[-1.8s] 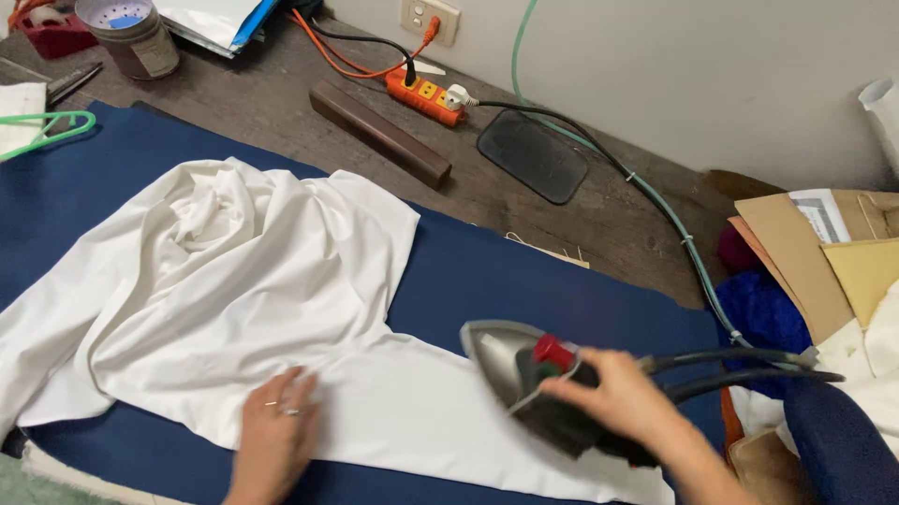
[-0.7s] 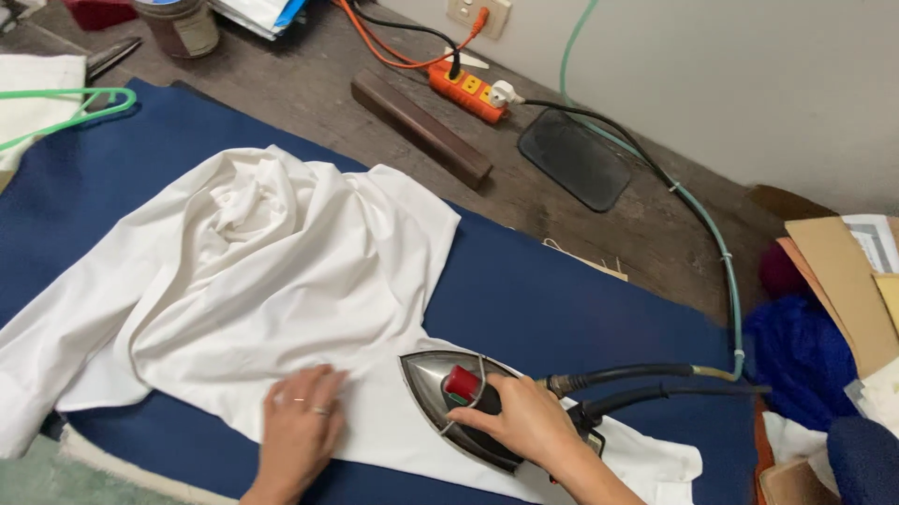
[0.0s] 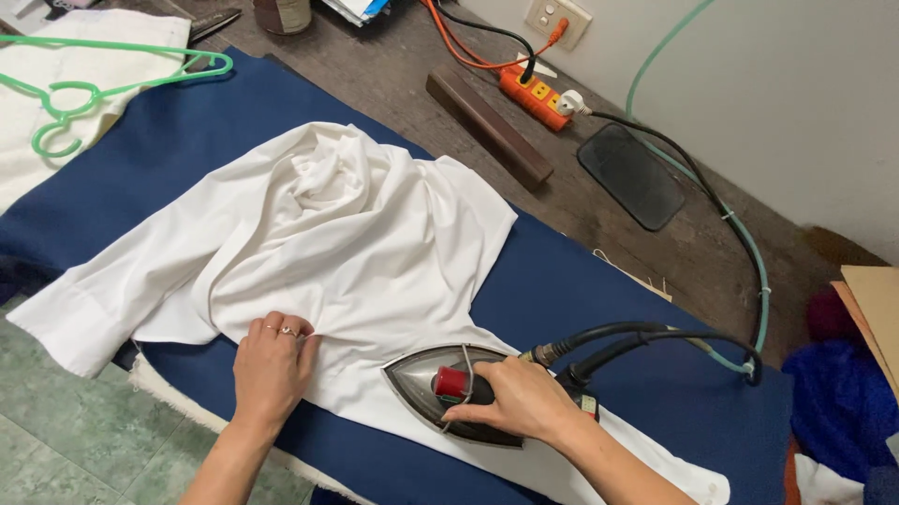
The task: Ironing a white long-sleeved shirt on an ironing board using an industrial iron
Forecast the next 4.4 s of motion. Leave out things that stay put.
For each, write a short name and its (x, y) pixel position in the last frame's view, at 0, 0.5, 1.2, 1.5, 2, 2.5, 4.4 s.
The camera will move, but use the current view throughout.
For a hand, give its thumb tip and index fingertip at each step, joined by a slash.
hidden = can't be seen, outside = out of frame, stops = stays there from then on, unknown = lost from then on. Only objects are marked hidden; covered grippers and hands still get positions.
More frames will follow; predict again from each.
industrial steam iron: (471, 397) (432, 394) (582, 458) (591, 466) (512, 443) (427, 466) (662, 348)
white long-sleeved shirt: (344, 267) (344, 267) (344, 267) (344, 267) (344, 267) (344, 267) (366, 276)
left hand: (318, 338)/(306, 336) (330, 345)/(323, 344) (320, 381)/(325, 355) (317, 380)/(321, 356) (315, 375)/(319, 357) (308, 371)/(319, 357) (259, 321)/(274, 307)
right hand: (442, 418)/(498, 399) (398, 430)/(446, 397) (571, 494)/(600, 472) (580, 502)/(620, 481) (486, 480)/(529, 451) (437, 489)/(436, 470) outside

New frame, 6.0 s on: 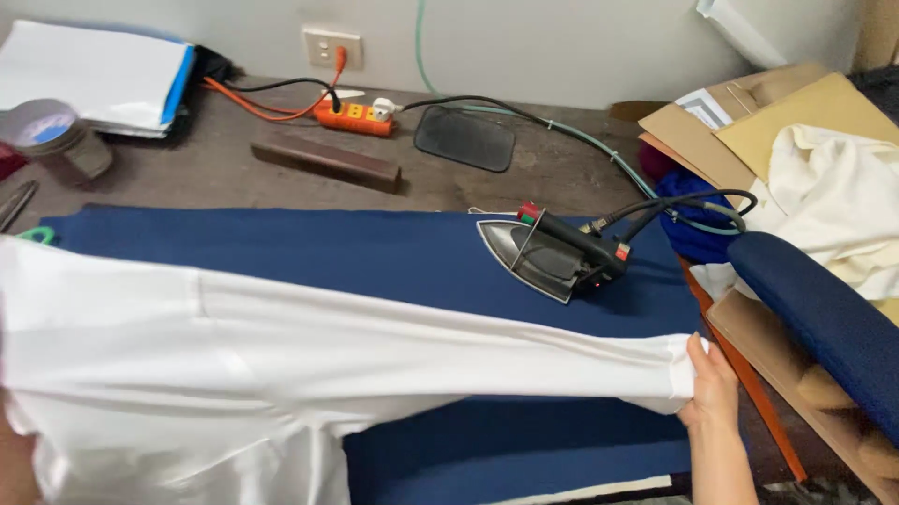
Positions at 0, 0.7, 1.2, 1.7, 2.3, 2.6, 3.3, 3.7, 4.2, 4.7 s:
white long-sleeved shirt: (246, 379) (311, 393) (297, 373) (296, 317) (338, 334) (333, 338) (351, 330) (355, 330) (356, 323) (349, 320)
right hand: (695, 338)/(688, 338) (661, 377)/(643, 384) (680, 347)/(655, 341) (676, 322)/(654, 334) (648, 360)/(635, 363) (675, 344)/(666, 350) (658, 366)/(648, 371) (661, 376)/(659, 384) (641, 356)/(637, 346) (604, 355)/(600, 340)

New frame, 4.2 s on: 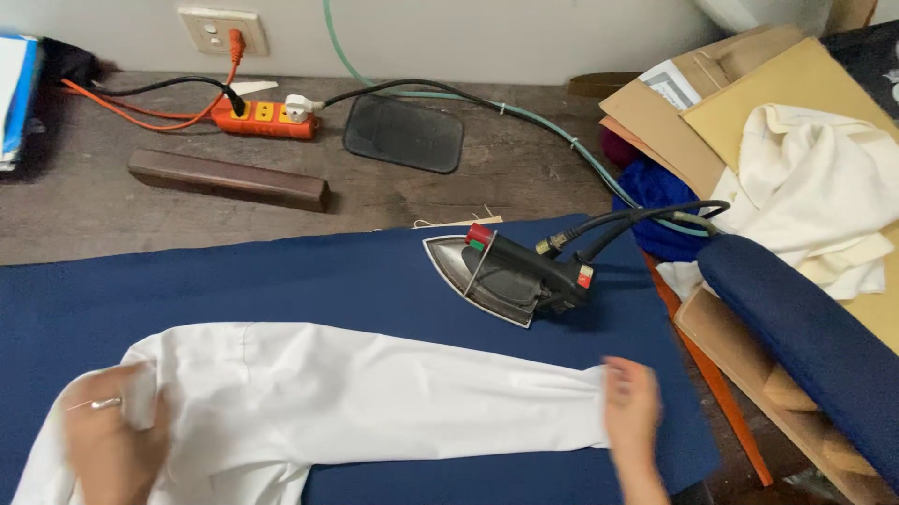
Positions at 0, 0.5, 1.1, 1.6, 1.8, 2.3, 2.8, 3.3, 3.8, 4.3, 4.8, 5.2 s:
industrial steam iron: (504, 276) (504, 276) (504, 276) (504, 276) (504, 276) (504, 276) (498, 273) (490, 283) (418, 392) (332, 366) (473, 386) (489, 388)
left hand: (171, 396)/(151, 370) (261, 358)/(270, 321) (419, 422)/(438, 393) (425, 412)/(439, 372) (406, 411)/(408, 362) (353, 389)/(344, 338) (290, 372)/(286, 336) (132, 400)/(107, 372) (232, 369)/(230, 345) (240, 363)/(235, 344) (252, 364)/(229, 344) (248, 356)/(232, 344)
right hand: (610, 375)/(606, 364) (571, 373)/(567, 354) (536, 376)/(525, 362) (491, 401)/(491, 366) (477, 404)/(480, 369) (446, 417)/(452, 373) (526, 280)/(537, 251) (468, 271)/(485, 281) (385, 393)/(415, 375) (282, 377)/(342, 364) (444, 402)/(484, 391) (466, 405)/(510, 394)

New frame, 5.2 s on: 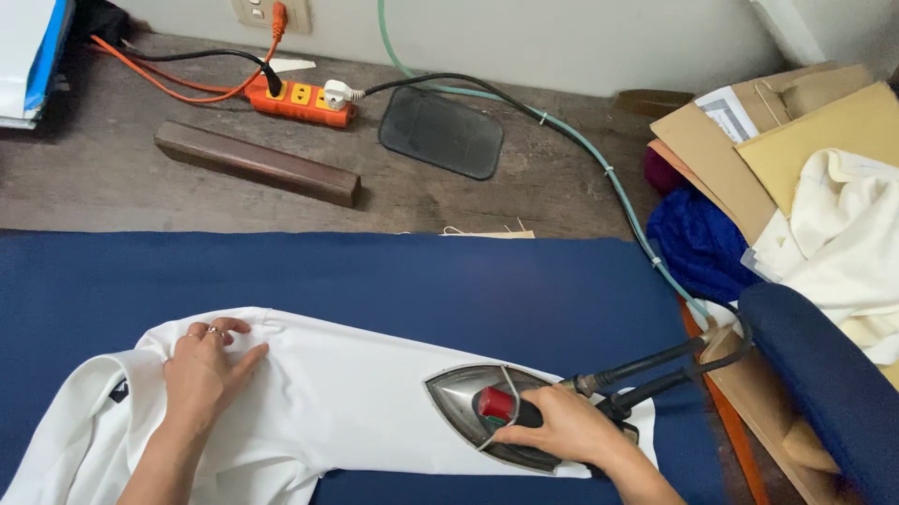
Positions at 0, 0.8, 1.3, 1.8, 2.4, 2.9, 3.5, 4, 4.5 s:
industrial steam iron: (513, 417) (342, 390) (492, 306) (505, 304) (508, 317) stops
white long-sleeved shirt: (274, 407) (206, 425) (229, 437) outside hidden hidden hidden outside outside
left hand: (262, 350)/(246, 335) (126, 363)/(116, 366) (94, 401)/(90, 407) outside unknown
right hand: (489, 434)/(537, 429) (311, 391)/(367, 383) (462, 282)/(500, 295) (485, 291)/(490, 270) outside unknown

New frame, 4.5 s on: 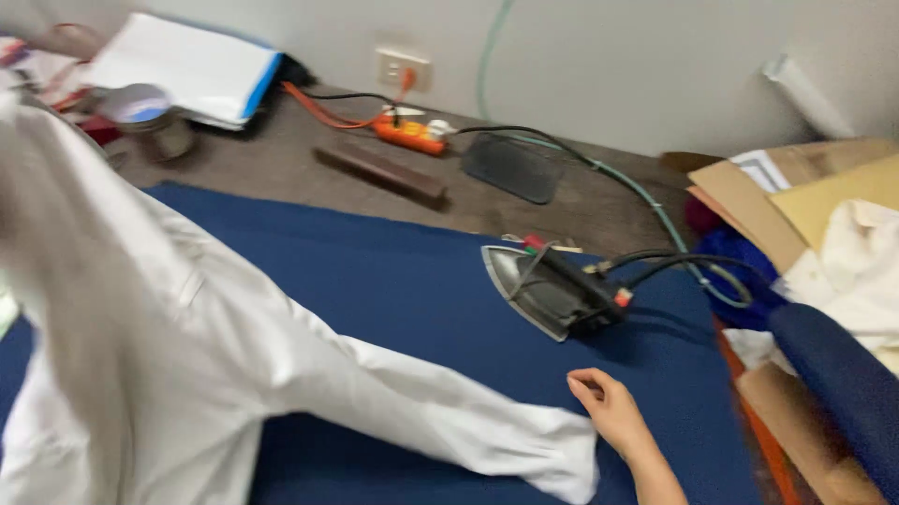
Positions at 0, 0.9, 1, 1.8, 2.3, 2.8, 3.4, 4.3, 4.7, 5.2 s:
industrial steam iron: (551, 290) (551, 290) (551, 290) (542, 286) (546, 292) (542, 331) (520, 321) (531, 352) (545, 270) (561, 256)
white long-sleeved shirt: (197, 358) (266, 311) (261, 302) (263, 323) (263, 323) (281, 307) (281, 306) (256, 328) (258, 300) (258, 300)
left hand: (83, 167)/(74, 205) (344, 344)/(345, 350) (325, 320)/(311, 337) (444, 377)/(447, 346) (443, 343)/(443, 334) (454, 316)/(454, 313) (460, 343)/(451, 347) (392, 335)/(394, 324) (413, 293)/(413, 273) (492, 111)/(494, 131)
right hand: (572, 386)/(567, 383) (546, 418)/(539, 418) (529, 406)/(522, 409) (553, 265)/(561, 258) (531, 267)/(551, 280) (517, 314)/(537, 323) (492, 310)/(528, 313) (496, 340)/(534, 343) (522, 233)/(549, 253) (509, 281)/(512, 280)

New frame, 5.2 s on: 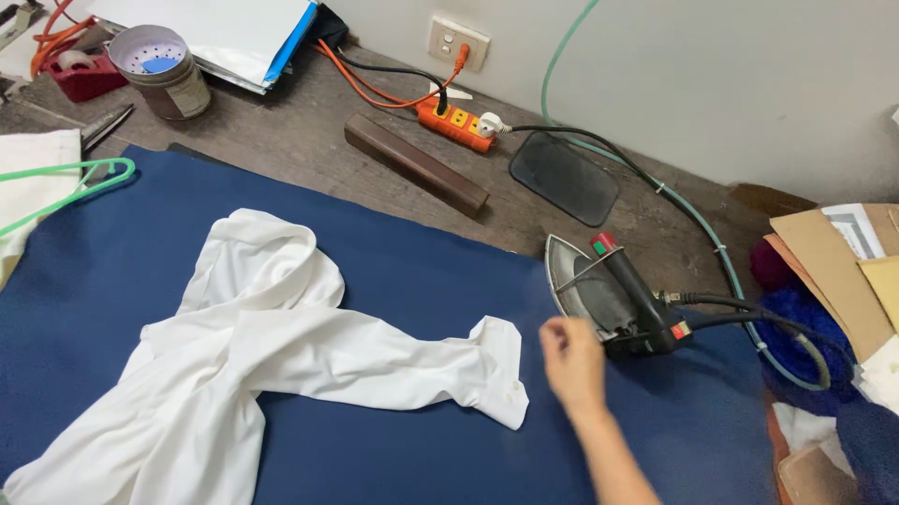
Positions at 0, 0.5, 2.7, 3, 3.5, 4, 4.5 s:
white long-sleeved shirt: (246, 358) (243, 357) (303, 369) (338, 351) (327, 350) stops
right hand: (548, 327)/(551, 325) (517, 367)/(522, 363) (713, 495)/(695, 498) (711, 457)/(675, 450) outside (628, 458)/(621, 451) (579, 437)/(594, 415)

